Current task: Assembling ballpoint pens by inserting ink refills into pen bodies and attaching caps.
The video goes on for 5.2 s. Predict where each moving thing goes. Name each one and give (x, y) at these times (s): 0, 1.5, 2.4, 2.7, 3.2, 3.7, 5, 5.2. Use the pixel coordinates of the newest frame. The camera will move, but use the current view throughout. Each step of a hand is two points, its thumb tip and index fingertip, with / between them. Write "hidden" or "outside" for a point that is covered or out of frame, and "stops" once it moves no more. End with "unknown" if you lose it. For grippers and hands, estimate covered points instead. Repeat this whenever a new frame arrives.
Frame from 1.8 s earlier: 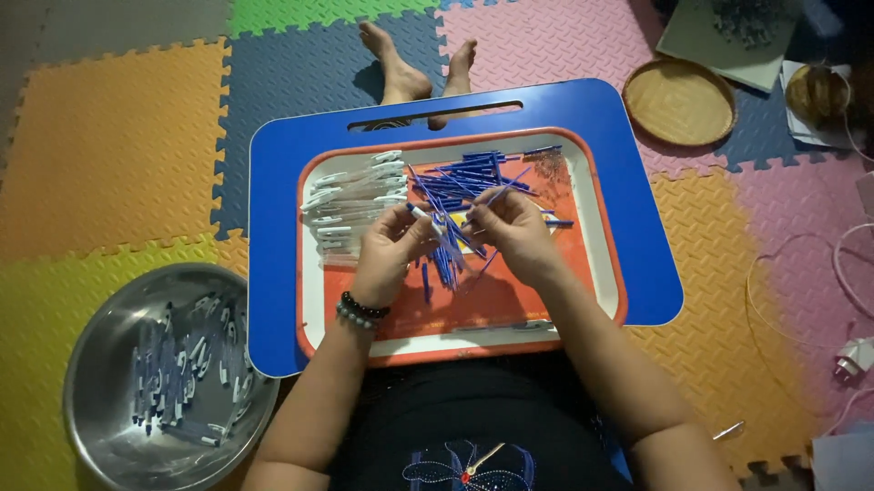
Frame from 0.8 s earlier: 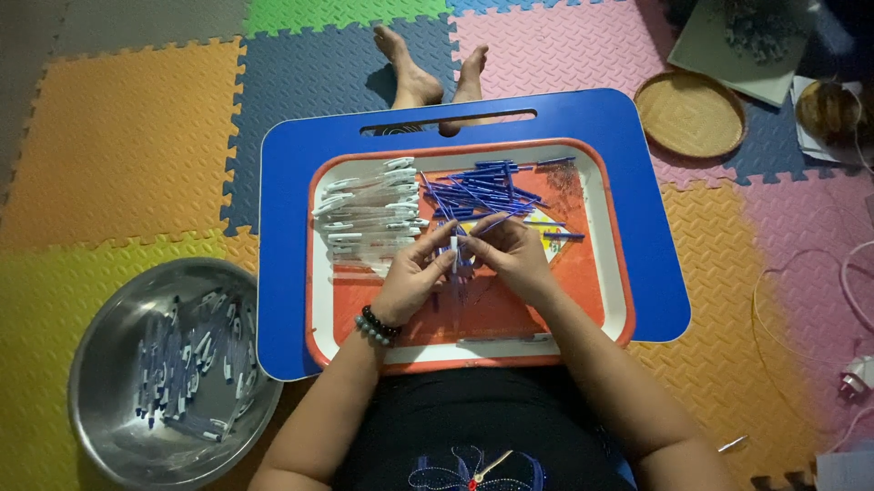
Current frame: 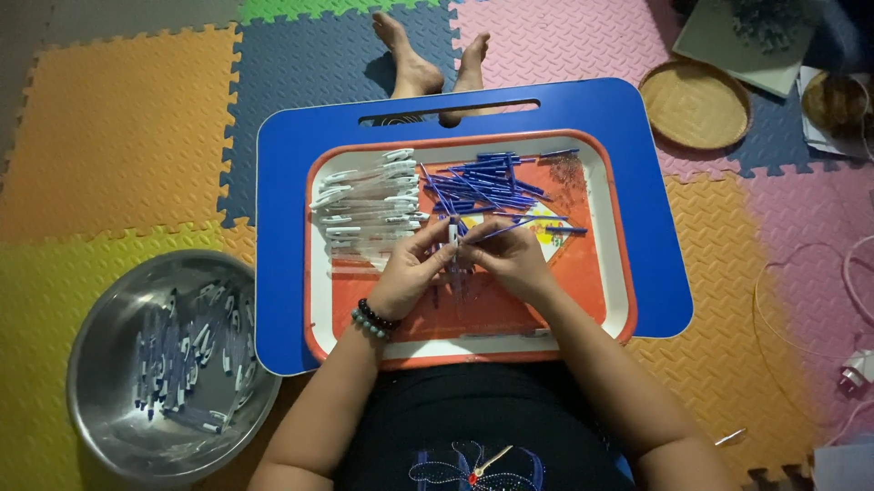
clear pen barrel with white clip: (455, 259) (451, 265) (456, 277) (460, 287) (458, 296) (451, 285) (457, 292) (452, 294)
blue ink refill: (497, 232) (490, 249) (498, 226) (484, 221) (503, 209) (490, 220) (483, 217) (483, 218)
left hand: (454, 244)/(457, 217) (442, 235)/(444, 221) (459, 246)/(458, 233) (469, 259)/(466, 245) (466, 267)/(473, 248) (455, 247)/(460, 223) (461, 250)/(469, 240) (462, 246)/(469, 239)
right hand: (463, 255)/(463, 240) (451, 253)/(458, 245) (472, 223)/(468, 212) (466, 232)/(471, 241) (519, 190)/(508, 194) (481, 218)/(477, 214) (477, 227)/(472, 231) (477, 224)/(474, 230)

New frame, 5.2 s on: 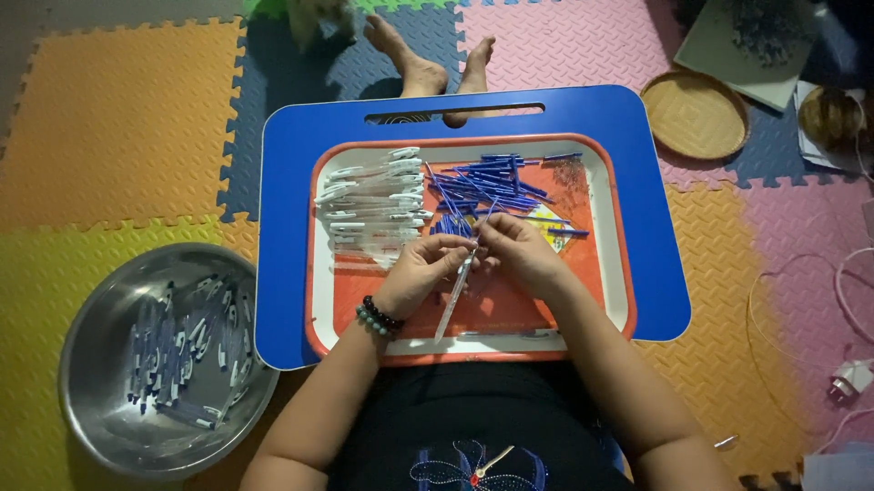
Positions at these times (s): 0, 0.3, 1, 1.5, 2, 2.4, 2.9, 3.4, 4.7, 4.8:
clear pen barrel with white clip: (455, 293) (451, 288) (389, 231) (380, 225) hidden hidden hidden hidden hidden hidden
blue ink refill: (488, 218) (495, 214) (596, 168) (612, 172) (620, 168) (623, 165) (545, 198) (532, 207) (524, 218) (519, 217)
clear pen barrel with white clip: (512, 333) (512, 333) (512, 333) (512, 333) (516, 331) (507, 315) (469, 251) stops
left hand: (466, 246)/(473, 238) (462, 242)/(467, 242) (358, 210)/(353, 207) (372, 227)/(349, 199) (507, 339)/(512, 327) (497, 321)/(509, 308) (469, 254)/(465, 219) (462, 248)/(458, 216) stops
right hand: (481, 224)/(478, 230) (489, 216)/(484, 221) (577, 169)/(583, 172) (599, 169)/(604, 174) (608, 168)/(611, 169) (612, 166)/(604, 168) (514, 211)/(521, 204) (507, 217)/(510, 211) (488, 234)/(492, 223) (487, 231)/(490, 222)

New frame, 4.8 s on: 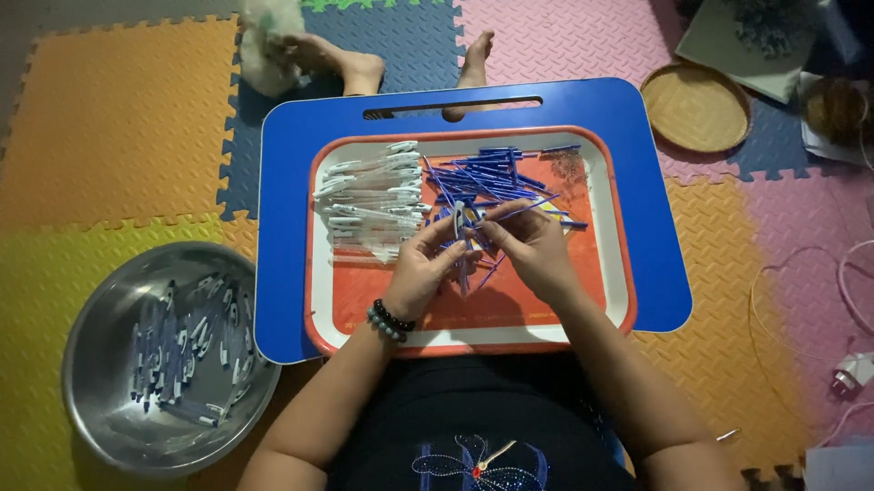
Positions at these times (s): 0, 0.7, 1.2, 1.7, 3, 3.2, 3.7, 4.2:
blue ink refill: (518, 211) (508, 227) (503, 235) (503, 234) (516, 207) (515, 213) (503, 237) (494, 231)
clear pen barrel with white clip: (460, 248) (465, 249) (464, 251) (463, 252) (471, 290) (465, 293) (458, 311) (450, 302)
left hand: (460, 243)/(457, 215) (471, 248)/(461, 217) (473, 250)/(461, 221) (473, 249)/(462, 219) (475, 285)/(483, 229) (474, 274)/(485, 240) (472, 271)/(483, 257) (462, 262)/(471, 251)
right hand: (485, 226)/(488, 217) (469, 241)/(477, 226) (469, 240)/(476, 230) (474, 236)/(477, 228) (508, 210)/(513, 197) (497, 219)/(497, 211) (510, 209)/(497, 226) (508, 216)/(497, 221)

